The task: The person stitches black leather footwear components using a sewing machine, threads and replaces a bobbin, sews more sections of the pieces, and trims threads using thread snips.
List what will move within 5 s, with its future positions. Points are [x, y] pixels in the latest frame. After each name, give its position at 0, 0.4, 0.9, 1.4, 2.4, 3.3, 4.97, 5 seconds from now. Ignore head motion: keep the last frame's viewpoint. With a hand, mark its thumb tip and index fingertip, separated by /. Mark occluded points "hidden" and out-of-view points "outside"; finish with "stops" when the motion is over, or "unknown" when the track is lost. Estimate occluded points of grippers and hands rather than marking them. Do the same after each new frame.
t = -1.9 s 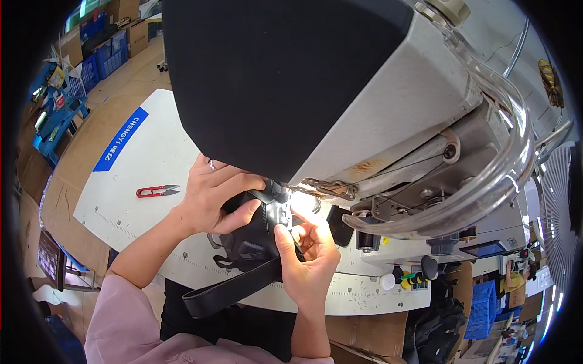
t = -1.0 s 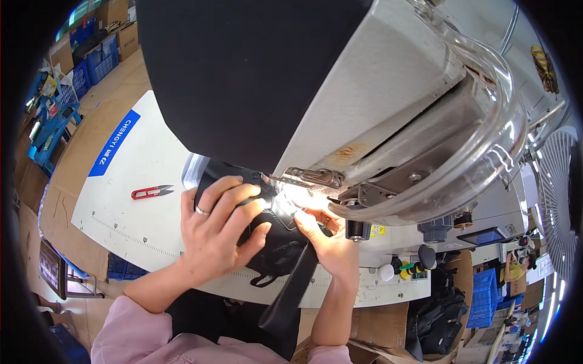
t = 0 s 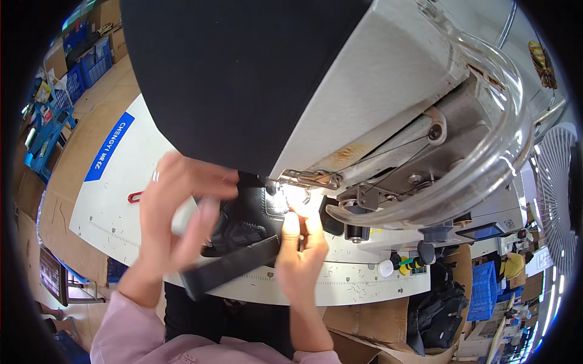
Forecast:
black leather piece with loop strap: [246, 221] [238, 206] [245, 203] [234, 205] [230, 201] [242, 203] [235, 206] [235, 206]
left hand: [228, 215]/[227, 189] [275, 263]/[288, 252] [251, 260]/[265, 251] [214, 233]/[231, 226] [277, 260]/[291, 241] [239, 239]/[252, 233] [225, 221]/[240, 207] [227, 224]/[242, 209]
right hand: [291, 218]/[289, 212] [300, 186]/[294, 179] [294, 190]/[300, 184] [289, 200]/[297, 198] [287, 202]/[282, 202] [296, 194]/[289, 192] [278, 202]/[279, 192] [276, 202]/[278, 192]

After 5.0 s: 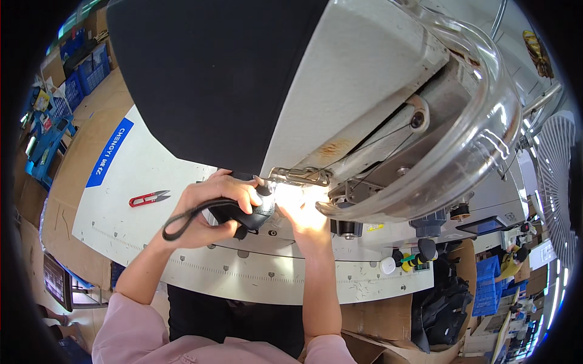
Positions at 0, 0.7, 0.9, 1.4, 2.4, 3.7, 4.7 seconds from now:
black leather piece with loop strap: [237, 207] [241, 210] [241, 210] [233, 202] [233, 199] [242, 197] [228, 198]
left hand: [229, 224]/[243, 210] [235, 224]/[251, 207] [237, 221]/[252, 204] [231, 214]/[245, 199] [227, 211]/[236, 191] [240, 210]/[251, 190] [153, 204]/[149, 185]
right hand: [278, 203]/[279, 193] [288, 199]/[292, 187] [290, 198]/[296, 185] [288, 197]/[290, 188] [280, 187]/[278, 189] [519, 211]/[517, 209] [321, 220]/[323, 205]

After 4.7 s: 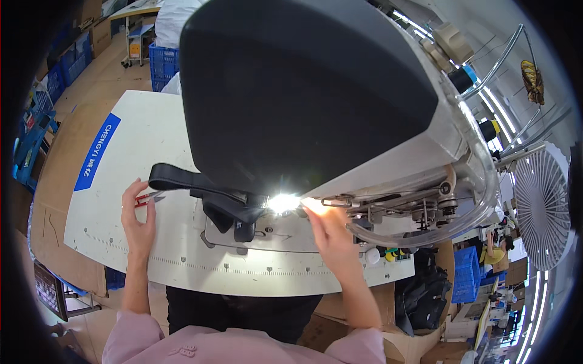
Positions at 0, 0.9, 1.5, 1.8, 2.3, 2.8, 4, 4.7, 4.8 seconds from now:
orange bobbin with black thread: [443, 217] [443, 217] [443, 217] [443, 217] [443, 217] [438, 220] [283, 357] [278, 318] [269, 318]
small metal bobbin case: hidden hidden hidden [273, 203] [272, 256] hidden hidden hidden hidden
left hand: [148, 205]/[144, 186] [148, 203]/[151, 197] [150, 205]/[154, 198] [180, 238]/[185, 232] [269, 273]/[276, 254] [277, 265]/[276, 253] outside/[291, 353] [273, 322]/[277, 314] [267, 322]/[271, 315]
right hand: [317, 218]/[320, 204] [287, 212]/[285, 202] [284, 208]/[292, 204] [286, 213]/[294, 215] [274, 260]/[275, 251] [429, 216]/[447, 211] [431, 220]/[449, 220] [471, 232]/[468, 205] [463, 236]/[460, 222]

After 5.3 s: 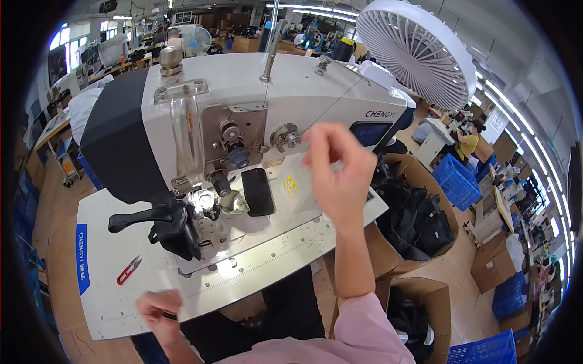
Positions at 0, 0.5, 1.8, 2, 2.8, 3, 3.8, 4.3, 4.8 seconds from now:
orange bobbin with black thread: [168, 315] [118, 314] [96, 322] [99, 336] [219, 281] [226, 275] hidden hidden hidden
empty silver bobbin: [292, 139] [292, 139] [290, 139] [312, 137] stops
small metal bobbin case: hidden hidden hidden hidden [230, 265] [226, 273] [231, 278] [225, 274] hidden
left hand: [168, 312]/[170, 308] [112, 322]/[119, 308] [90, 327]/[99, 320] [92, 342]/[101, 331] [217, 283]/[218, 284] [221, 277]/[222, 280] [171, 264]/[189, 282] [169, 265]/[188, 278] [144, 276]/[141, 268]
right hand: [302, 146]/[302, 154] [296, 156]/[314, 172] [286, 149]/[299, 141] [280, 137]/[293, 127] [237, 271]/[236, 266] [233, 278]/[229, 271] [233, 280]/[227, 273] [227, 274]/[220, 267] [219, 207]/[218, 202]

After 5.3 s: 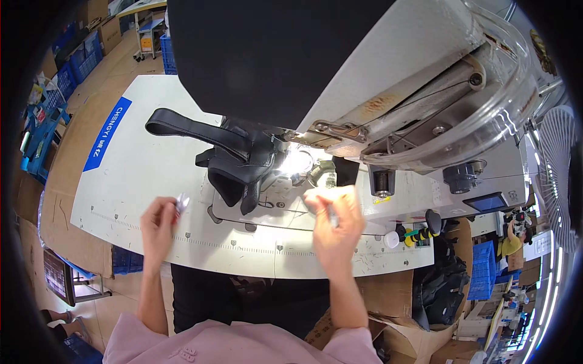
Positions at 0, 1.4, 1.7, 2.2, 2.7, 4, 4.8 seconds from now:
black leather piece with loop strap: [240, 164] [253, 161] [256, 164] [252, 160] [254, 167] [253, 171] [261, 181]
red thread snips: [177, 209] [257, 197] [250, 224] [225, 196] [243, 223] [141, 172] [141, 172]
shiny metal hook cover: [322, 176] [319, 158] [308, 163] stops
left hand: [169, 202]/[177, 206] [248, 184]/[267, 164] [252, 210]/[274, 194] [233, 184]/[253, 178] [246, 213]/[264, 197] [249, 170]/[271, 163] [251, 177]/[264, 177]
right hand: [315, 198]/[315, 198] [336, 143]/[334, 127] [321, 150]/[321, 132] [329, 162]/[335, 162] [304, 165]/[317, 165] unknown

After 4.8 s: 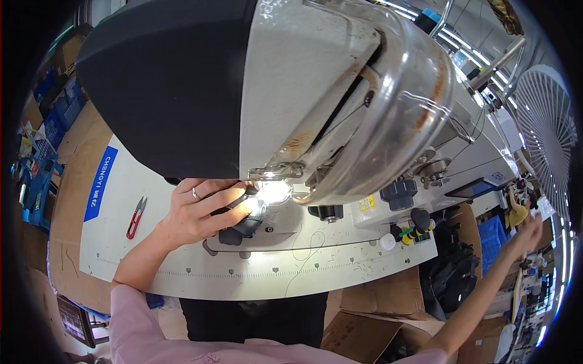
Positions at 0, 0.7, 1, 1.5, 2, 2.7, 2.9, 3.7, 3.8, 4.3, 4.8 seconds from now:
black leather piece with loop strap: [241, 214] [245, 213] [245, 212] [239, 213] [237, 213] [237, 211] [237, 211] [233, 206] [231, 204] [235, 209] [238, 213]
left hand: [233, 211]/[243, 210] [241, 216]/[245, 210] [239, 209]/[245, 208] [226, 206]/[241, 207] [228, 206]/[243, 209] [218, 206]/[241, 210] [218, 207]/[244, 207] [222, 196]/[245, 195] [219, 199]/[240, 193] [220, 201]/[245, 195] [229, 203]/[245, 197]
right hand: [537, 215]/[536, 211] [512, 183]/[510, 180] [500, 197]/[500, 192] [410, 226]/[426, 213] [410, 227]/[427, 214] [306, 241]/[314, 228] [307, 248]/[311, 237] [306, 249]/[309, 240] stops

